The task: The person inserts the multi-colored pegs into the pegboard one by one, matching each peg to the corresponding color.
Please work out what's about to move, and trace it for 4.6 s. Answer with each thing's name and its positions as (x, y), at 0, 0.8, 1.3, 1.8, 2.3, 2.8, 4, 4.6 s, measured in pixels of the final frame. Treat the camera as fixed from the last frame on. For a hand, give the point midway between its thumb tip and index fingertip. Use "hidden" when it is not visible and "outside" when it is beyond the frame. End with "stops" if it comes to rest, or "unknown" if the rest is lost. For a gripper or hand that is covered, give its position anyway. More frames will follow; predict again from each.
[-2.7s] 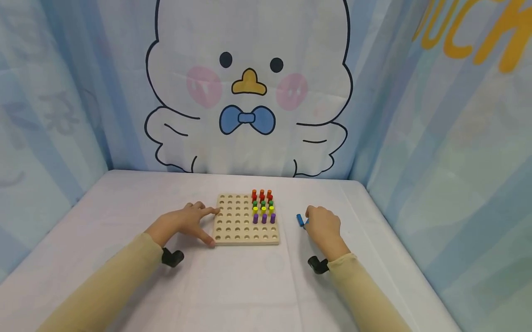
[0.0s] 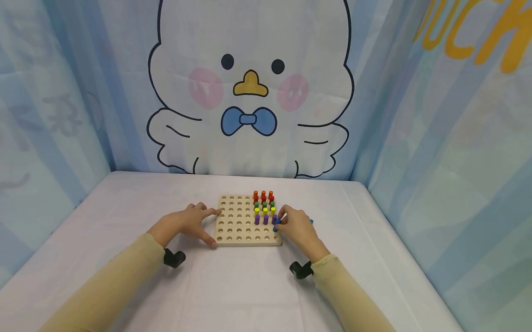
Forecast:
blue peg: hidden hidden hidden (301, 220) (301, 220) (296, 218) (270, 223) (267, 226)
right hand: (279, 222) (278, 227) (293, 221) (306, 223) (307, 223) (301, 221) (274, 217) (272, 222)

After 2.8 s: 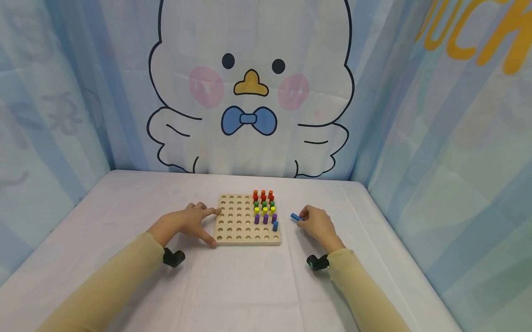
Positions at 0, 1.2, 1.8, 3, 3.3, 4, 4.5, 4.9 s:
blue peg: (296, 218) (270, 222) (267, 226) stops
blue peg: (311, 223) (311, 223) (311, 223) hidden hidden (306, 226) (302, 220) (289, 219)
right hand: (301, 221) (274, 217) (271, 221) (290, 217) (307, 223) (309, 228) (303, 221) (289, 215)

